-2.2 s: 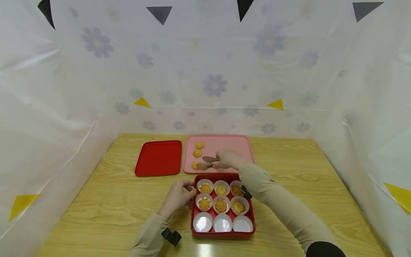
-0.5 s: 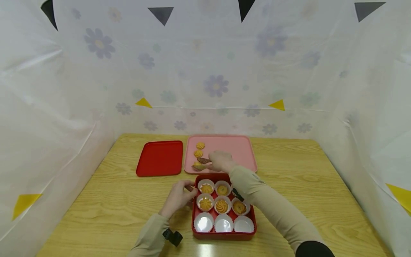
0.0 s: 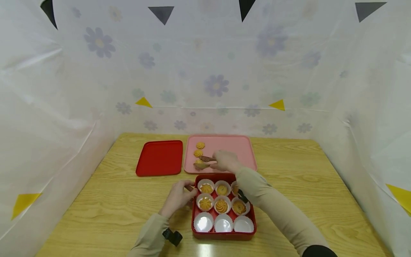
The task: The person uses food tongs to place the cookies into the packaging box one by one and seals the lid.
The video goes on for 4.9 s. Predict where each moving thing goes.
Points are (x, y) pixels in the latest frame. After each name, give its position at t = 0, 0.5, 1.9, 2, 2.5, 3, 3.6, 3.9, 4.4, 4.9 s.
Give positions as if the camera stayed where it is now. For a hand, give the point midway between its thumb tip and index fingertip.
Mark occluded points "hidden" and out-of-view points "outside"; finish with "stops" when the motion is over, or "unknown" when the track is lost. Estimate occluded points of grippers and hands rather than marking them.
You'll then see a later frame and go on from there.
metal food tongs: (209, 163) (213, 161) (228, 183) (228, 187) (223, 203) (220, 210) (216, 215) stops
golden swirl cookie: (198, 162) (201, 161) (210, 185) (210, 189) (207, 209) (205, 218) (203, 222) stops
right hand: (214, 165) (219, 167) (236, 185) (236, 189) (231, 204) (224, 208) stops

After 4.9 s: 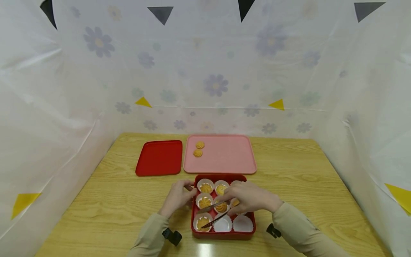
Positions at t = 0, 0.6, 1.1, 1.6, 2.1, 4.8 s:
metal food tongs: (216, 212) (221, 205) (225, 191) (226, 176) (222, 163) hidden
right hand: (223, 210) (230, 207) (232, 194) (231, 179) (227, 169) unknown

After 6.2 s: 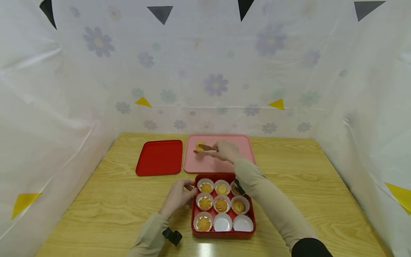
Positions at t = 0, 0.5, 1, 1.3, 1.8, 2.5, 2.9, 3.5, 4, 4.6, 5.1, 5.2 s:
metal food tongs: (208, 150) (213, 154) (221, 162) (224, 166) (230, 183) (235, 204) (236, 209) stops
golden swirl cookie: (200, 149) (202, 153) (207, 159) (210, 165) (215, 185) (221, 208) (223, 215) (223, 220) (223, 221) (222, 223) stops
right hand: (214, 156) (218, 158) (226, 165) (230, 169) (238, 185) (243, 203) (242, 208) stops

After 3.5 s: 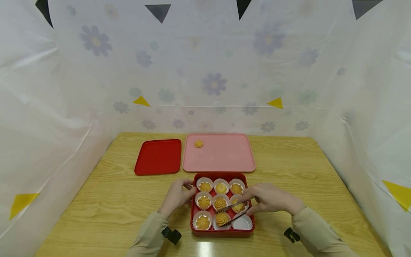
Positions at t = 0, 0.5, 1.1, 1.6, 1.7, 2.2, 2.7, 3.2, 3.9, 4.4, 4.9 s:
metal food tongs: (235, 212) (235, 213) (235, 212) (236, 211) (235, 210) (236, 208) (235, 197) (235, 186) (231, 169) (227, 158) (221, 152)
right hand: (243, 208) (242, 209) (242, 209) (241, 209) (241, 208) (241, 207) (241, 199) (240, 189) (237, 172) (232, 161) (224, 156)

